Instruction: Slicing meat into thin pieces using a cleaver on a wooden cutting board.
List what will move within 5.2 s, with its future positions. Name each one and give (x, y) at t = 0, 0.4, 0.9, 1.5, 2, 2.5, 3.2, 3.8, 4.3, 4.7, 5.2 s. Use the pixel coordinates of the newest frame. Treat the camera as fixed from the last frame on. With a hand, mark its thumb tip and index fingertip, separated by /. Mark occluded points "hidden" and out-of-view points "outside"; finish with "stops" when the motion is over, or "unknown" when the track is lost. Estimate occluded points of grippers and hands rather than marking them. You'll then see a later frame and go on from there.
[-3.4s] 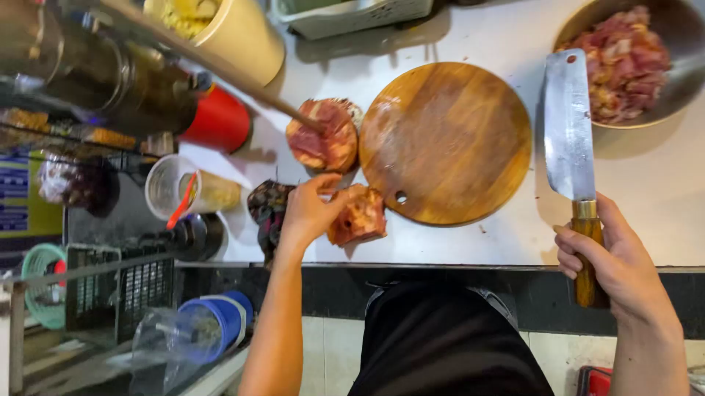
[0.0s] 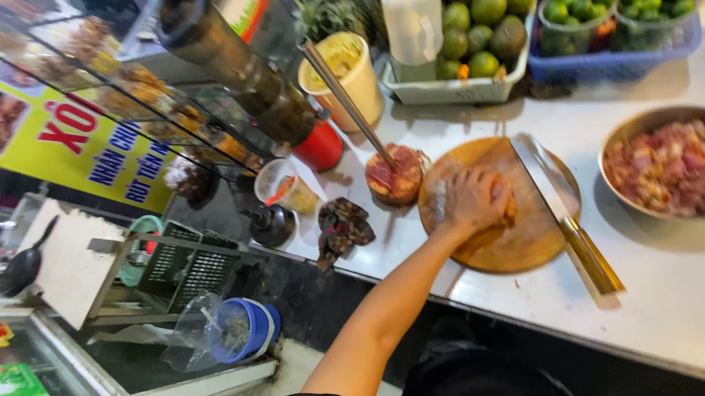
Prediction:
cleaver with wooden handle: (557, 207) (543, 194) (509, 205) (506, 225) (499, 205) (507, 230) (498, 197) (508, 236) (497, 211) (503, 215) (495, 199)
chunk of raw meat: (498, 205) (487, 202) (483, 196) (481, 194) (480, 192) stops
left hand: (502, 187)/(493, 174) (497, 185)/(488, 172) (494, 186)/(487, 174) (495, 186)/(485, 171) (491, 188)/(487, 174) (491, 182)/(484, 177) stops
right hand: (665, 225)/(653, 181) (542, 242)/(561, 209) (515, 251)/(529, 229) (513, 263)/(522, 247) (508, 246)/(514, 235) (517, 267)/(521, 257) (505, 242)/(513, 230) (517, 276)/(520, 260) (507, 253)/(511, 245) (512, 261)/(518, 247) (504, 250)/(512, 236)

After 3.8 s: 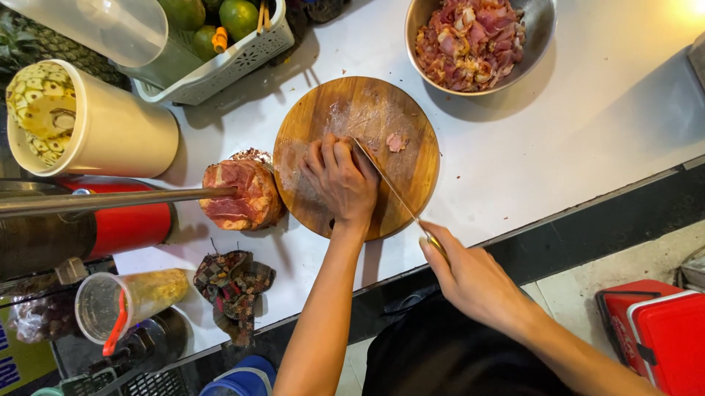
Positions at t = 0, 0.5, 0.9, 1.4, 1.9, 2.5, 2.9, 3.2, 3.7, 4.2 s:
cleaver with wooden handle: (399, 196) (377, 172) (383, 177) (368, 164) (388, 189) (372, 167) (377, 174) (402, 185) (382, 190) (385, 189)
small meat scrap: (395, 142) (395, 142) (395, 142) (395, 142) (395, 142) (395, 142) (395, 142) (423, 139) (448, 138) (448, 138)
right hand: (422, 243)/(420, 217) (405, 219)/(407, 201) (410, 229)/(412, 205) (399, 220)/(402, 196) (415, 243)/(414, 217) (398, 216)/(400, 198) (402, 224)/(406, 207) (419, 228)/(422, 210) (413, 249)/(416, 221) (409, 242)/(410, 213)

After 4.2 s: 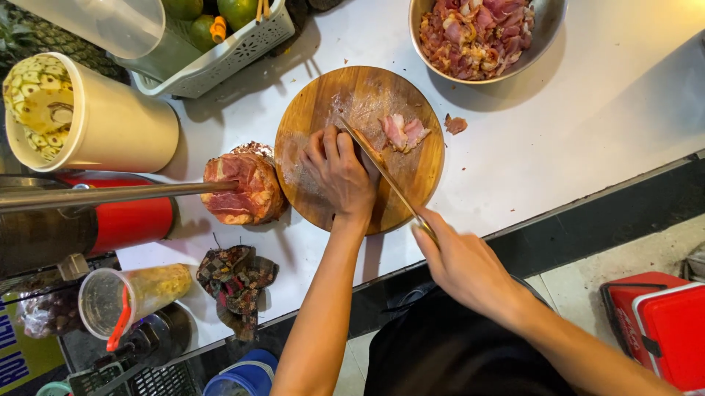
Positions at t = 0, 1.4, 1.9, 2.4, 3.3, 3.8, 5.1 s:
cleaver with wooden handle: (389, 179) (383, 171) (392, 185) (407, 178) (381, 174) (361, 155) (388, 190)
right hand: (414, 232)/(414, 203) (408, 221)/(411, 201) (415, 231)/(415, 207) (430, 230)/(432, 210) (406, 224)/(407, 201) (391, 204)/(394, 186) (414, 236)/(414, 211)

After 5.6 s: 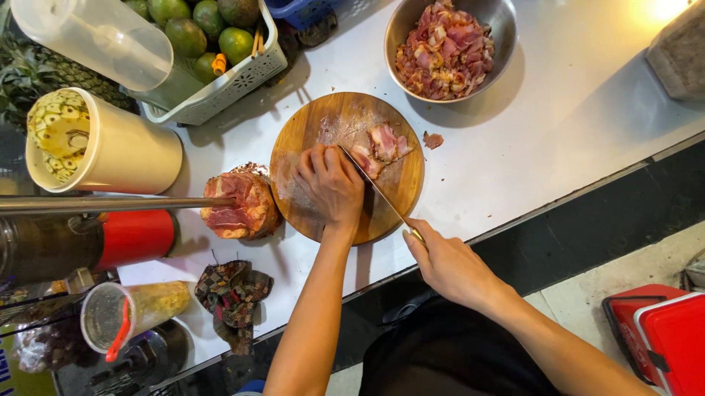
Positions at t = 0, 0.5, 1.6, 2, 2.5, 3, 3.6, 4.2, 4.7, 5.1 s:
cleaver with wooden handle: (383, 197) (388, 194) (363, 174) (351, 158) (368, 177) (380, 190) (360, 164) (385, 193) (360, 175) (349, 160)
left hand: (343, 154)/(337, 155) (343, 154)/(336, 147) (344, 145)/(331, 147) (351, 145)/(333, 147) (353, 145)/(335, 149) (350, 150)/(338, 151) (344, 153)/(338, 152) (344, 154)/(337, 151) (345, 150)/(332, 150) (349, 149)/(333, 148)
right hand: (409, 238)/(410, 224) (418, 240)/(418, 219) (391, 222)/(394, 196) (380, 206)/(381, 185) (396, 222)/(397, 200) (403, 230)/(402, 207) (386, 209)/(390, 193) (413, 241)/(414, 220) (388, 221)/(389, 200) (381, 209)/(383, 186)

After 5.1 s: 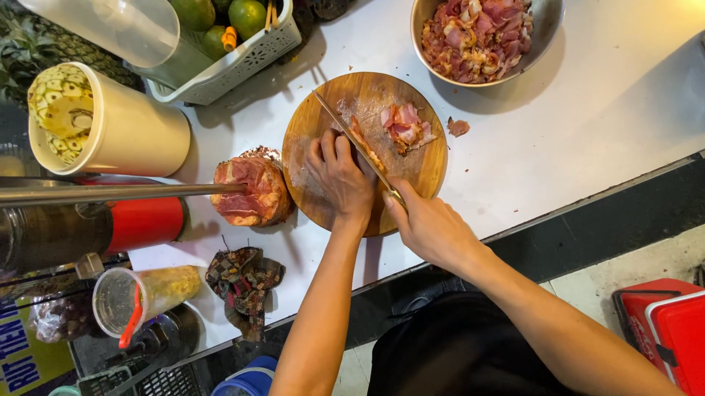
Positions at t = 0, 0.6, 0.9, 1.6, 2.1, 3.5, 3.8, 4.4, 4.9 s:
cleaver with wooden handle: (365, 155) (392, 193) (376, 174) (364, 154) (382, 176) (361, 157) (373, 173) (367, 164) (388, 189)
right hand: (396, 209)/(399, 184) (414, 234)/(416, 212) (403, 221)/(404, 196) (393, 205)/(399, 187) (408, 224)/(410, 204) (393, 208)/(396, 186) (402, 221)/(403, 201) (395, 212)/(397, 195) (416, 236)/(416, 216)

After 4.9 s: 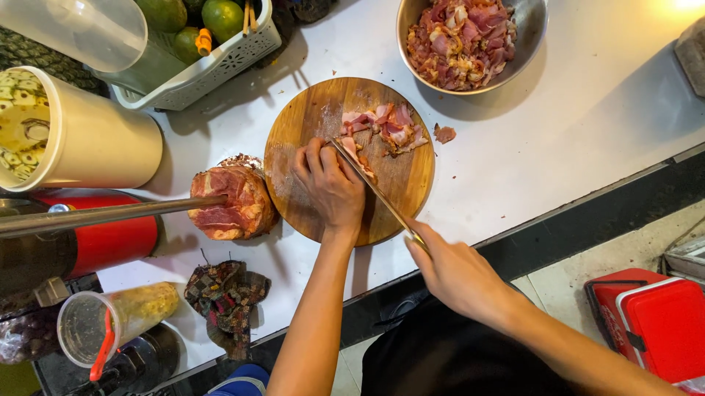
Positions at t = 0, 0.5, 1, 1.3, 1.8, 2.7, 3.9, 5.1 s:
cleaver with wooden handle: (380, 195) (375, 184) (392, 198) (389, 200) (413, 185) (552, 121) (418, 174) (389, 170)
chunk of raw meat: (334, 166) (337, 168) (340, 164) (338, 168) (346, 168) (346, 177) (337, 173) (352, 179)
pile of thin meat slices: (389, 128) (389, 128) (389, 128) (389, 128) (399, 135) stops
left hand: (346, 150)/(338, 156) (342, 153)/(336, 153) (339, 155)/(333, 154) (337, 157)/(330, 153) (339, 154)/(332, 154) (459, 153)/(462, 151) (313, 170)/(303, 152) (372, 200)/(339, 154)
right hand: (410, 243)/(409, 222) (402, 229)/(403, 209) (424, 237)/(422, 219) (420, 244)/(420, 224) (442, 236)/(443, 218) (560, 206)/(562, 175) (456, 232)/(451, 204) (427, 225)/(424, 191)

